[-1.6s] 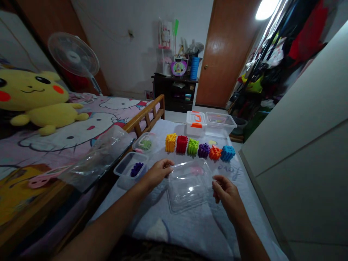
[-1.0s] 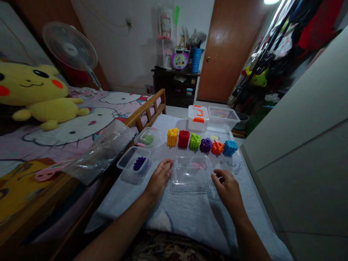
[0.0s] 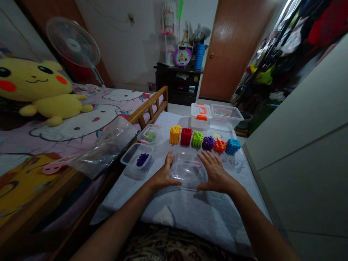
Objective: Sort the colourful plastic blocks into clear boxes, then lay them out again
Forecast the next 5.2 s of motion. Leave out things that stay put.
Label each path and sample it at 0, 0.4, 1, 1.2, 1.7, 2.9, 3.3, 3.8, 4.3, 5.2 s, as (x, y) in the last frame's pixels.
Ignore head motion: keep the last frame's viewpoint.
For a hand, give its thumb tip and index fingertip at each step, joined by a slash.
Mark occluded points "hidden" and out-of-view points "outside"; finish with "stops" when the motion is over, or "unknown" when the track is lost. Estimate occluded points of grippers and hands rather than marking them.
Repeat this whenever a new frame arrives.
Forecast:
left hand: (183, 185)/(171, 150) (183, 183)/(175, 151) (182, 183)/(175, 152) (183, 183)/(175, 152) (182, 185)/(175, 153) (181, 178)/(174, 153) (183, 179)/(175, 154) (183, 178)/(175, 153) (183, 180)/(175, 154) (184, 183)/(174, 153)
right hand: (198, 188)/(198, 155) (199, 186)/(196, 159) (195, 183)/(193, 164) (190, 185)/(189, 164) (175, 180)/(174, 178) (173, 177)/(174, 179) (172, 179)/(174, 179) (172, 180)/(174, 178) (172, 179)/(174, 177) (207, 159)/(208, 159)

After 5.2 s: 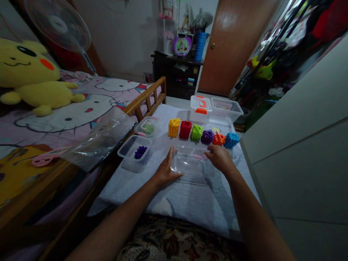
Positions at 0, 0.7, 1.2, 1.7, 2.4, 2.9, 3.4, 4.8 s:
clear shallow plastic box: (190, 165) (189, 166) (188, 166) (188, 166) (183, 163) stops
clear plastic lid: (191, 163) (191, 161) (190, 157) (190, 155) (228, 157) (228, 169) (224, 170) (223, 168)
left hand: (183, 175)/(173, 146) (183, 175)/(173, 146) (183, 175)/(173, 146) (183, 175)/(173, 146) (176, 173)/(168, 144) (173, 174)/(165, 148) (174, 166)/(166, 147) (172, 149)/(169, 131)
right hand: (206, 153)/(207, 153) (206, 146)/(207, 143) (203, 142)/(203, 137) (201, 137)/(199, 132) (256, 148)/(259, 143) (250, 170)/(249, 169) (242, 183)/(237, 180) (214, 168)/(213, 166)

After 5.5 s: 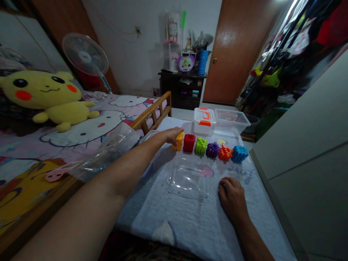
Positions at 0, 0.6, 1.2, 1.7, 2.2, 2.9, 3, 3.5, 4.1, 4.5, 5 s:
stack of yellow blocks: (179, 137) (179, 137) (178, 140) (178, 139) (177, 138) (196, 177) (197, 179) stops
left hand: (175, 146)/(184, 132) (175, 148)/(184, 130) (175, 145)/(184, 136) (175, 146)/(184, 137) (174, 143)/(183, 133) (191, 183)/(205, 172) (193, 185)/(205, 174) (195, 189)/(209, 173) (188, 176)/(199, 166) (189, 183)/(195, 173) (184, 164)/(186, 160)

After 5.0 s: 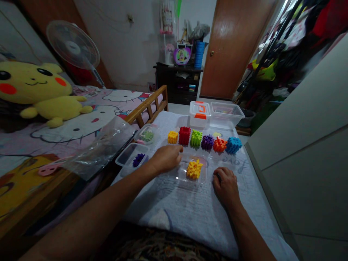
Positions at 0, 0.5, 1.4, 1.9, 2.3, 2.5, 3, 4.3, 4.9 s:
stack of yellow blocks: (173, 137) (173, 137) (173, 138) (173, 138) (175, 136) (181, 149) (182, 167) (181, 169) (177, 170)
left hand: (179, 155)/(181, 151) (170, 145)/(177, 134) (173, 146)/(176, 139) (172, 146)/(173, 137) (170, 145)/(175, 134) (176, 156)/(183, 146) (179, 172)/(183, 162) (176, 172)/(181, 164) (172, 163)/(183, 157)
right hand: (216, 176)/(213, 175) (216, 176)/(213, 175) (216, 176)/(213, 175) (216, 176)/(213, 175) (216, 175)/(213, 175) (216, 176)/(213, 175) (216, 176)/(214, 175) (215, 176)/(213, 175) (239, 191)/(231, 184)

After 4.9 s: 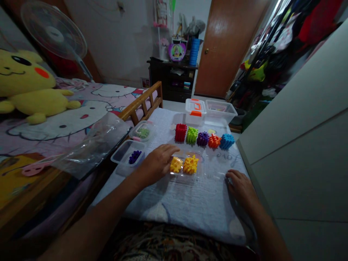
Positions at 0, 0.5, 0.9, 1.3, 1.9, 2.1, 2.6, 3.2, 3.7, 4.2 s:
clear shallow plastic box: (183, 166) (183, 166) (183, 166) (183, 166) (181, 168) (181, 168) (181, 169) (181, 168) (182, 171) (184, 176)
clear plastic lid: (221, 171) (222, 172) (219, 158) (184, 166) (183, 164) (182, 165) (182, 166) (181, 166) (182, 169) (185, 175)
stack of yellow blocks: (190, 165) (190, 165) (190, 165) (190, 165) (190, 165) (190, 165) (190, 165) (190, 166) (191, 170) (191, 179)
left hand: (170, 159)/(181, 154) (165, 168)/(170, 160) (162, 165)/(163, 156) (161, 163)/(161, 157) (166, 165)/(163, 158) (165, 164)/(163, 158) (164, 163)/(163, 159) (162, 171)/(160, 174) (179, 177)/(175, 179) (176, 173)/(172, 175)
right hand: (232, 184)/(225, 178) (239, 184)/(238, 184) (238, 163)/(236, 159) (197, 150)/(192, 149) (191, 150)/(188, 150) (189, 149)/(187, 149) (190, 151)/(186, 152) (190, 151)/(188, 153) (191, 156)/(193, 158) (198, 168)/(201, 167)

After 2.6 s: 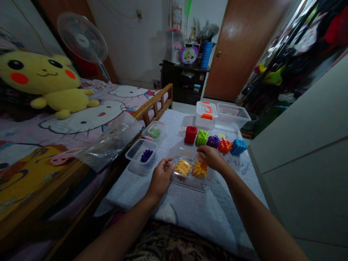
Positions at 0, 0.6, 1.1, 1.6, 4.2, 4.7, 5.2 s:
clear shallow plastic box: (191, 171) (191, 170) (191, 173) (194, 179) hidden (168, 118) (168, 118)
clear plastic lid: (191, 168) (191, 168) (192, 172) (195, 178) hidden (168, 115) (168, 115)
stack of yellow blocks: (200, 170) (200, 169) (201, 173) (200, 183) hidden (168, 120) (168, 120)
stack of yellow blocks: (183, 168) (183, 167) (184, 167) (187, 166) hidden (170, 114) (170, 114)
left hand: (174, 164)/(173, 159) (173, 172)/(170, 174) (189, 179)/(185, 181) (186, 175)/(181, 177) unknown
right hand: (200, 153)/(196, 155) (200, 154)/(198, 156) (201, 159)/(203, 161) (209, 172)/(212, 171) unknown

